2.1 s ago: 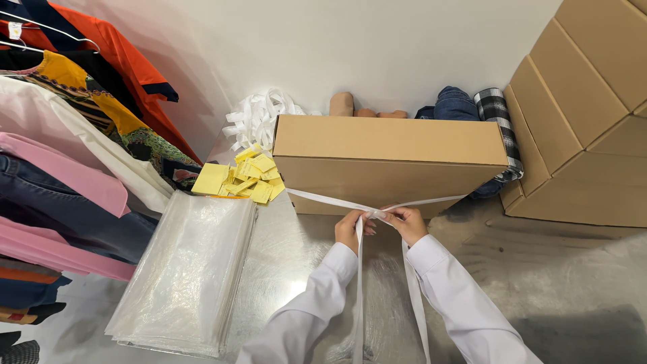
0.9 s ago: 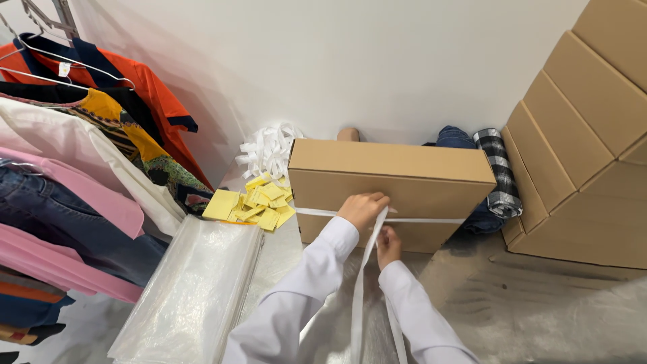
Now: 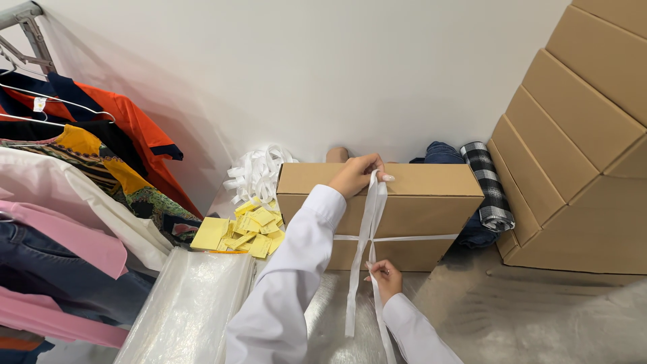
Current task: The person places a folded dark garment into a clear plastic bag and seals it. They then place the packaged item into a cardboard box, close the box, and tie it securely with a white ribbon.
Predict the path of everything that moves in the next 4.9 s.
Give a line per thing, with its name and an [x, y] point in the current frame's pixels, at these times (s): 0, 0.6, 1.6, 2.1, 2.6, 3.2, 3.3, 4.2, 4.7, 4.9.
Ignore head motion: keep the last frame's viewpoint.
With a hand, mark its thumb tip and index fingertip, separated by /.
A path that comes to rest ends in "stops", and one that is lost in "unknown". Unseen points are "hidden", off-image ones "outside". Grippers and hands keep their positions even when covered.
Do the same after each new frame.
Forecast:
brown cardboard box: [377, 212] [376, 212] [377, 212] [379, 214] [381, 220] [382, 223] [382, 223] [384, 226] stops
white ribbon: [370, 236] [370, 236] [371, 237] [370, 239] [376, 247] [378, 248] [379, 247] [380, 251] stops
left hand: [392, 177]/[376, 176] [392, 181]/[385, 160] [377, 170]/[369, 164] [373, 175]/[376, 172] [379, 185]/[383, 177] [388, 207]/[393, 168] [387, 202]/[393, 168] [388, 197]/[378, 168] [388, 199]/[378, 189] [387, 197]/[382, 189]
right hand: [367, 264]/[375, 270] [370, 262]/[368, 260] stops

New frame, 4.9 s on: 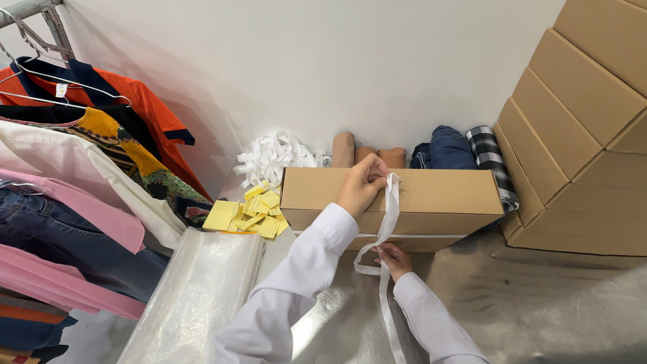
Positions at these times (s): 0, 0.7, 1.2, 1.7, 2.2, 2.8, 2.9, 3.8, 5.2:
brown cardboard box: [389, 209] [389, 210] [389, 209] [387, 206] [387, 206] [388, 207] [387, 206] [363, 190] [333, 314]
white ribbon: [382, 236] [383, 236] [382, 234] [379, 229] [379, 230] [383, 231] [384, 230] [353, 217] [344, 263]
left hand: [393, 180]/[388, 171] [392, 180]/[400, 176] [389, 174]/[394, 168] [384, 165]/[380, 160] [391, 165]/[391, 161] [394, 215]/[388, 167] [395, 213]/[387, 168] [311, 199]/[301, 153] [250, 311]/[259, 246]
right hand: [378, 247]/[377, 243] [378, 247]/[377, 243] [379, 247]/[378, 242] [378, 245]/[378, 239] [378, 245]/[377, 240] [380, 246]/[380, 241] [381, 246]/[379, 240] [431, 253]/[419, 247] [398, 259]/[407, 252]

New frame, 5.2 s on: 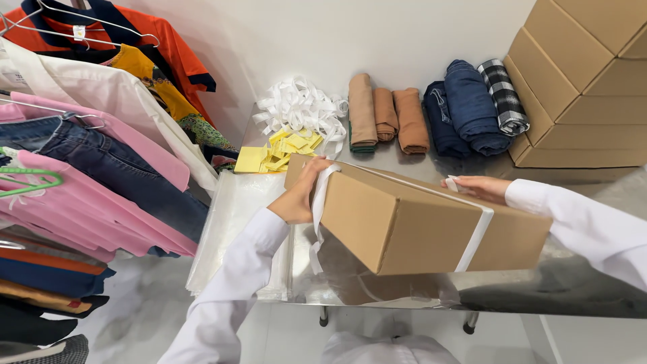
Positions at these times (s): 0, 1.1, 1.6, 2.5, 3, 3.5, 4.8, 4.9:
brown cardboard box: [414, 217] [428, 220] [432, 220] [425, 226] [414, 222] stops
white ribbon: [404, 185] [430, 207] [431, 213] [425, 215] [416, 211] [411, 207] [418, 198] [417, 197]
left hand: [331, 228]/[335, 170] [389, 259]/[407, 244] [407, 264]/[412, 241] [393, 261]/[402, 251] [405, 250]/[415, 238] [420, 203]/[422, 192] [407, 156]/[402, 151] [408, 169]/[402, 167]
right hand: [448, 181]/[449, 179] [434, 163]/[436, 157] [435, 171]/[438, 160] [438, 173]/[441, 162] [439, 172]/[442, 167] [434, 186]/[438, 184] [424, 198]/[423, 195] [423, 197]/[422, 195]

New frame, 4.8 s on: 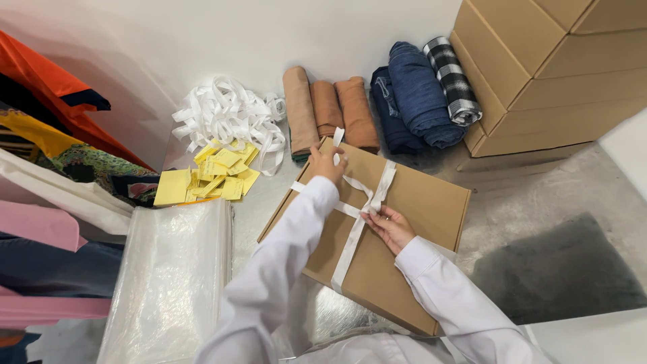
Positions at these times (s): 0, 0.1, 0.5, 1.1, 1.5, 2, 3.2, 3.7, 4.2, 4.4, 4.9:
white ribbon: [366, 210] [363, 211] [360, 220] [355, 228] [354, 234] [358, 233] [360, 222] [359, 217] [360, 215] [364, 215] [363, 220]
left hand: [350, 161]/[345, 155] [350, 179]/[345, 177] [365, 233]/[365, 234] [362, 216]/[364, 220] [373, 223]/[374, 220] [371, 223]/[375, 219] [369, 221]/[374, 216] [363, 206]/[367, 205] [362, 207]/[365, 207] [368, 208]/[369, 209] [360, 208]/[358, 211]
right hand: [370, 213]/[369, 208] [368, 213]/[368, 208] [365, 218]/[366, 214] [354, 234]/[354, 233] [357, 244]/[352, 238] [360, 235]/[358, 241] [344, 233]/[347, 234] [374, 228]/[377, 224] [411, 214]/[409, 203] [376, 212]/[375, 200] [382, 223]/[391, 223]

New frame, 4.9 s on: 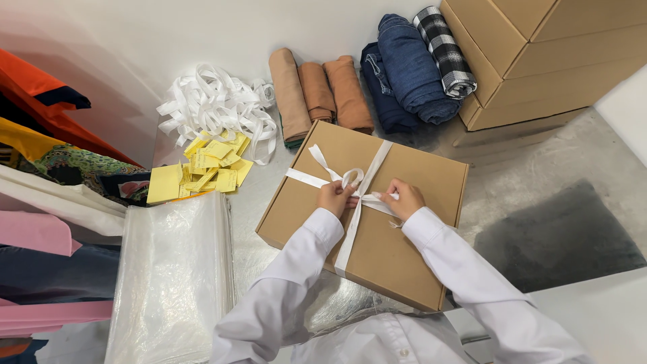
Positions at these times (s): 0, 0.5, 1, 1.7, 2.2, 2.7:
left hand: [356, 184]/[355, 187] [351, 190]/[344, 192] [336, 183]/[329, 182] [289, 174]/[268, 159] [345, 205]/[337, 200] [340, 193]/[338, 197]
right hand: [380, 197]/[388, 196] [382, 204]/[388, 203] [383, 211]/[361, 206] [383, 206]/[360, 206] [383, 204]/[359, 201] [380, 202]/[357, 201]

